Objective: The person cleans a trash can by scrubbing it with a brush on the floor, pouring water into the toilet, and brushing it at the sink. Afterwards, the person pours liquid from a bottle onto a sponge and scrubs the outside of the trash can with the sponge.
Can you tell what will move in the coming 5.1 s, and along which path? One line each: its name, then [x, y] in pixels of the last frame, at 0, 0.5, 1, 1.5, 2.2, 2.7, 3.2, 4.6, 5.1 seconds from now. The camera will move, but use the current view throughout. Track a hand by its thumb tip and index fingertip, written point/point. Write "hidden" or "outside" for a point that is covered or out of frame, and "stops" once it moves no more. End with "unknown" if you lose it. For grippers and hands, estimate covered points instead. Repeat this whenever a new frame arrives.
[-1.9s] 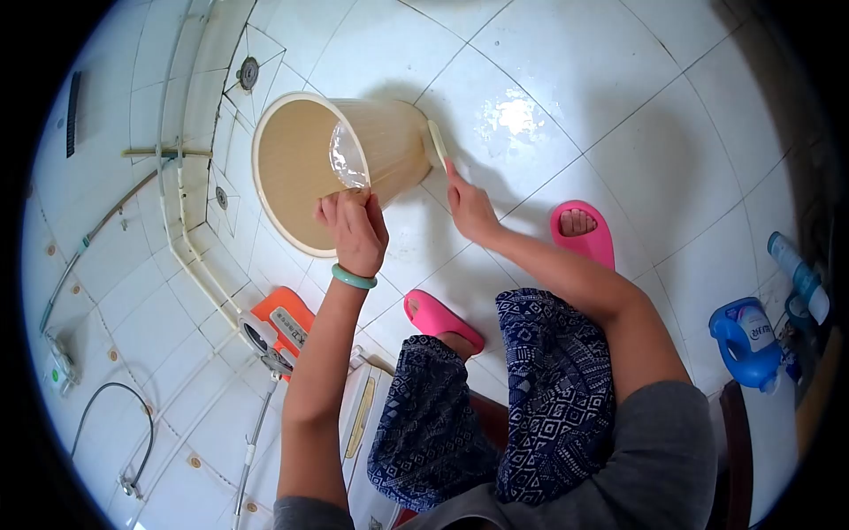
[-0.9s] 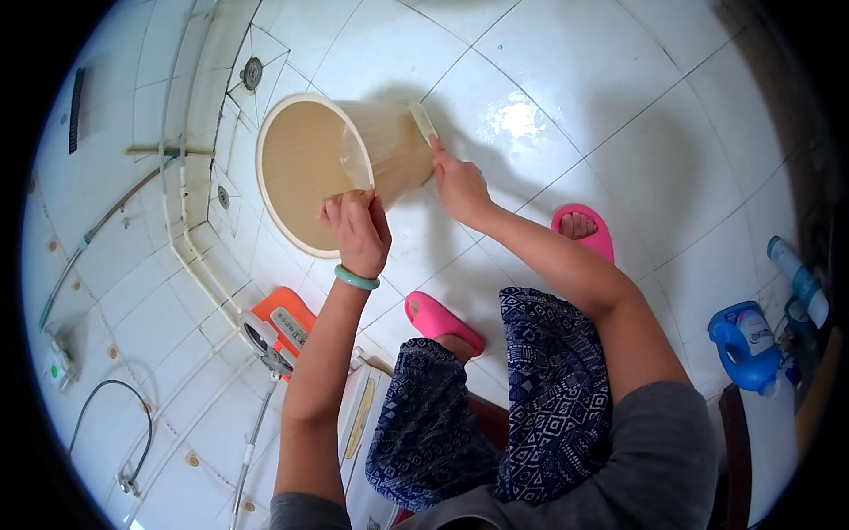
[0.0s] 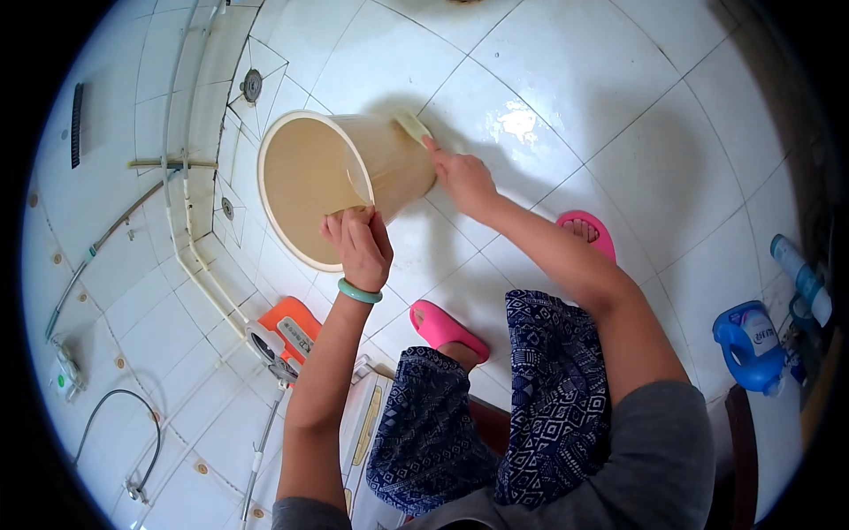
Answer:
beige plastic trash can: [344, 180] [344, 179] [349, 169] [355, 156] [355, 156] [355, 156] [355, 156] [340, 159] [243, 208]
pale yellow scrub brush: [419, 134] [412, 122] [432, 134] [447, 170] [417, 195] [418, 205] [429, 274] [668, 281] hidden
left hand: [372, 213]/[371, 209] [373, 213]/[372, 208] [376, 202]/[370, 197] [389, 351]/[377, 339] [343, 371]/[350, 353] [347, 352]/[355, 336] [324, 328]/[330, 318] [308, 214]/[310, 212] [186, 269]/[193, 267]
right hand: [442, 166]/[430, 138] [426, 146]/[414, 126] [452, 163]/[443, 138] [468, 171]/[480, 163] [427, 191]/[432, 184] [438, 204]/[442, 195] [479, 299]/[494, 285] [658, 380]/[660, 354] unknown

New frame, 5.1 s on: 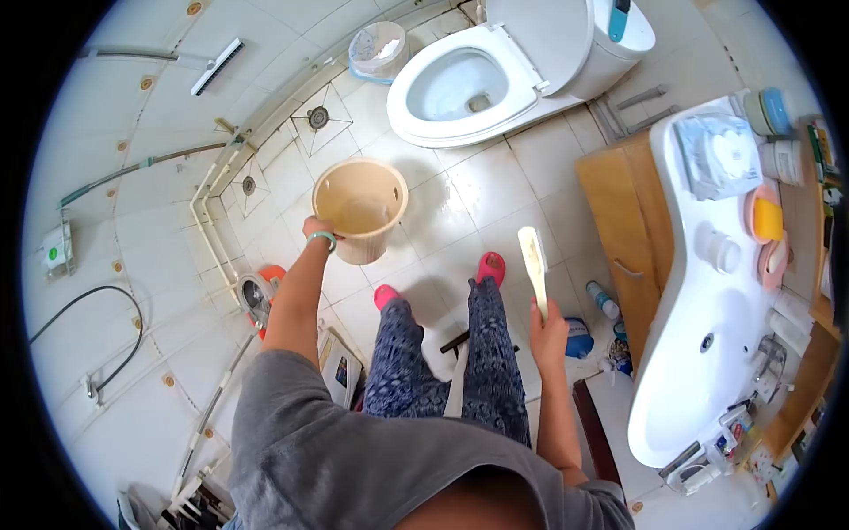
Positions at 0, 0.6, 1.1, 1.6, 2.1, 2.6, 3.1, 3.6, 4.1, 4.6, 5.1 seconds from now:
beige plastic trash can: [359, 208] [375, 144] [383, 134] [391, 130] [398, 120] [395, 124] [382, 115] [385, 112] [394, 111] [393, 110] [395, 87]
pale yellow scrub brush: [536, 269] [571, 221] [591, 199] [602, 216] [603, 211] [602, 195] [609, 195] [603, 206] [597, 200] [588, 187] [592, 181]
left hand: [331, 220]/[328, 220] [348, 153]/[342, 157] [359, 129]/[352, 132] [374, 109]/[369, 111] [383, 92]/[380, 93] [399, 87]/[392, 87] [423, 71]/[413, 68] [442, 65]/[436, 65] [449, 64]/[443, 61] [448, 65]/[445, 65] [368, 65]/[365, 64]
right hand: [535, 307]/[537, 303] [579, 268]/[580, 262] [598, 250]/[598, 244] [609, 265]/[609, 260] [609, 261]/[611, 253] [610, 247]/[613, 238] [615, 243]/[617, 237] [610, 250]/[610, 241] [607, 245]/[609, 236] [599, 233]/[604, 227] [605, 236]/[613, 224]

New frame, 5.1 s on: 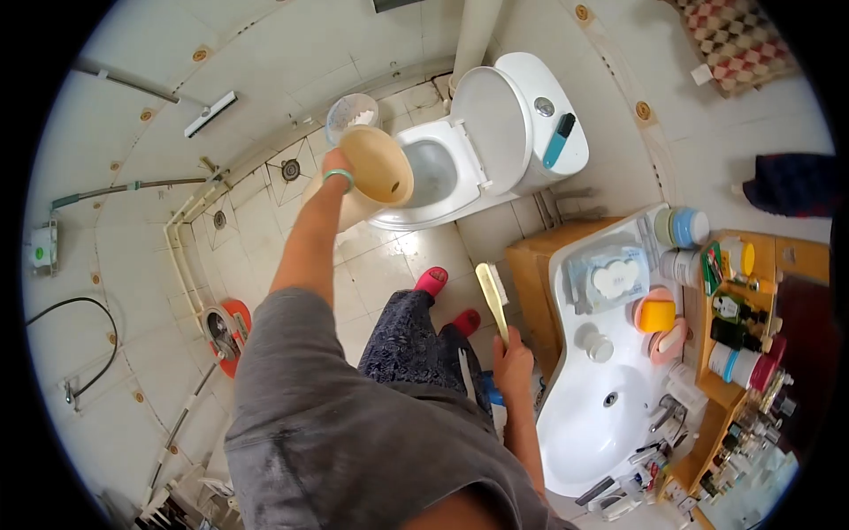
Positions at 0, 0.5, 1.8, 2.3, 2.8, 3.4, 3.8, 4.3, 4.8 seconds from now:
beige plastic trash can: [363, 176] [312, 175] [284, 252] [243, 283] [234, 232] [426, 331] [589, 422] [600, 404] [611, 409]
pale yellow scrub brush: [495, 299] [515, 302] [522, 377] [443, 418] [443, 431] [542, 492] [626, 495] [678, 434] [680, 420]
left hand: [345, 160]/[342, 158] [261, 199]/[268, 199] [248, 314]/[255, 300] [235, 337]/[250, 324] [206, 295]/[213, 280] [308, 359]/[321, 354] [518, 418]/[526, 413] [553, 420]/[556, 403] [568, 410]/[558, 412]
right hand: [498, 338]/[506, 329] [519, 342]/[527, 329] [518, 405]/[525, 398] [438, 441]/[444, 436] [434, 452]/[440, 448] [517, 504]/[523, 500] [604, 506]/[605, 506] [667, 448]/[671, 444] [669, 436]/[673, 436]

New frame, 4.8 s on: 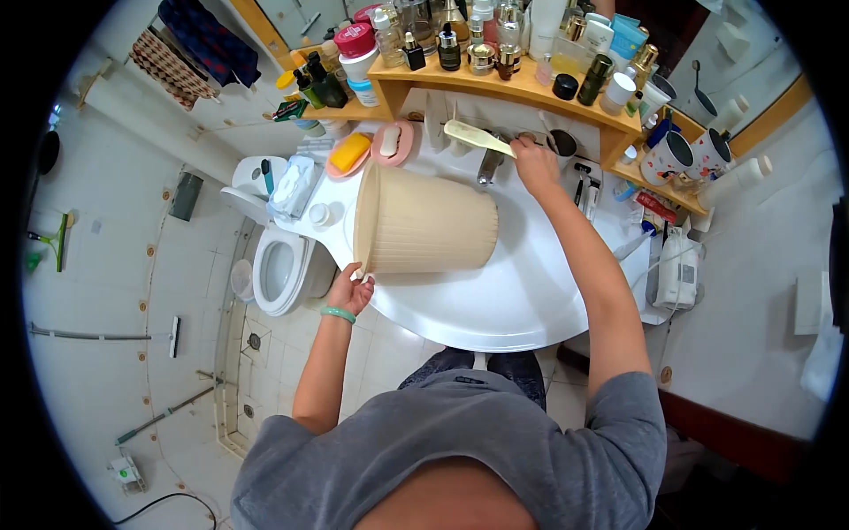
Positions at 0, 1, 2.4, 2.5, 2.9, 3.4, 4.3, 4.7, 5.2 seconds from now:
beige plastic trash can: [423, 223] [438, 227] [440, 222] [441, 223] [432, 225] [432, 221] [439, 225] [439, 221] [436, 214]
pale yellow scrub brush: [479, 138] [474, 141] [478, 141] [478, 142] [519, 204] [495, 203] [497, 202] [501, 215] [495, 200]
left hand: [357, 262]/[367, 273] [386, 225]/[380, 222] [386, 220]/[379, 218] [387, 221]/[379, 217] [377, 222]/[370, 221] [396, 221]/[375, 215] [400, 227]/[384, 225] [403, 221]/[384, 220] [411, 215]/[387, 210]
right hand: [513, 157]/[515, 151] [523, 150]/[518, 146] [523, 143]/[519, 140] [523, 144]/[519, 142] [534, 236]/[540, 224] [507, 218]/[499, 209] [508, 214]/[501, 203] [515, 247]/[509, 225] [504, 224]/[501, 207]

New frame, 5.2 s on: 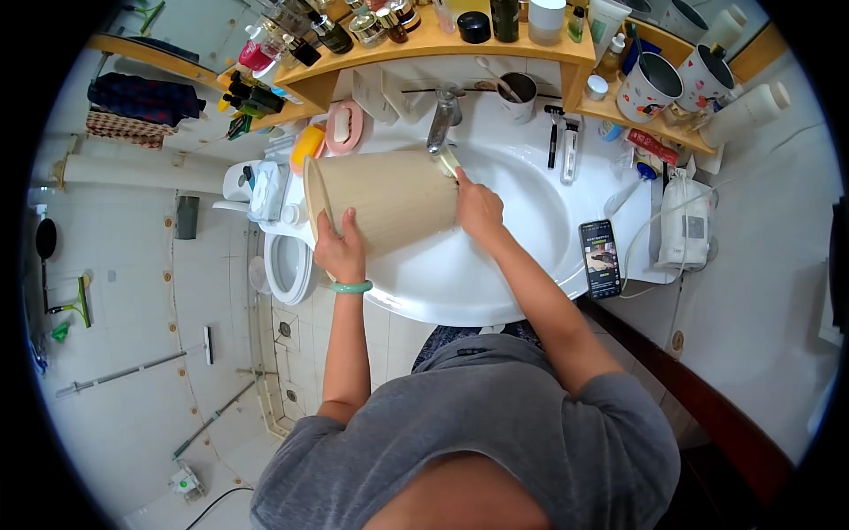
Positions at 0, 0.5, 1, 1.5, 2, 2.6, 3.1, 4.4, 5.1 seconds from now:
pale yellow scrub brush: [451, 167] [450, 183] [439, 189] [452, 190] [452, 192] [498, 205] [471, 186] [488, 228] [488, 228]
black smartphone: [600, 258] [600, 258] [600, 258] [600, 258] [600, 258] [600, 258] [600, 258] [597, 253] [637, 287]
left hand: [351, 210]/[329, 210] [357, 206]/[336, 205] [361, 204]/[338, 204] [355, 197]/[329, 200] [346, 205]/[321, 207] [311, 213]/[304, 209] [304, 215]/[303, 213] [322, 229]/[319, 230] [324, 228]/[315, 228]
right hand: [464, 192]/[460, 172] [467, 226]/[462, 195] [454, 239]/[450, 201] [460, 234]/[461, 196] [459, 236]/[457, 203] [492, 235]/[484, 223] [457, 210]/[452, 195] [581, 274]/[608, 254] [634, 300]/[650, 284]

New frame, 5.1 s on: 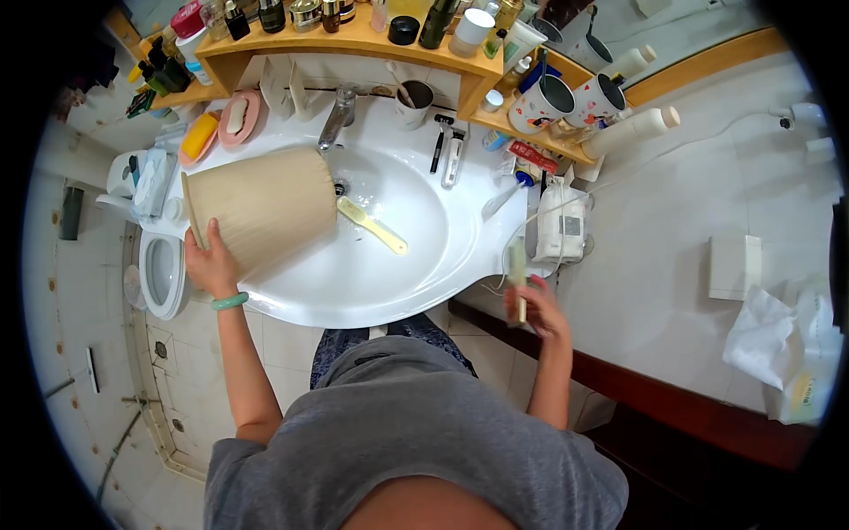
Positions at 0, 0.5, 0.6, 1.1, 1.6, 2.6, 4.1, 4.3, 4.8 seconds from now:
pale yellow scrub brush: [371, 225] [371, 225] [371, 225] [371, 225] [366, 217] [337, 172] [343, 180] [332, 184] [307, 177]
black smartphone: [517, 280] [575, 218] stops
left hand: [213, 219]/[202, 221] [213, 221]/[203, 223] [215, 220]/[204, 223] [218, 221]/[207, 224] [226, 206]/[212, 210] [256, 203]/[234, 183] [267, 195]/[245, 175] [265, 200]/[242, 180] unknown
right hand: [518, 288]/[530, 277] [568, 224]/[607, 219] [577, 232]/[611, 227] [534, 221]/[556, 203] [376, 234]/[378, 222] [348, 203]/[345, 183] [351, 223]/[350, 189] [344, 233]/[338, 198] [320, 216]/[315, 188]

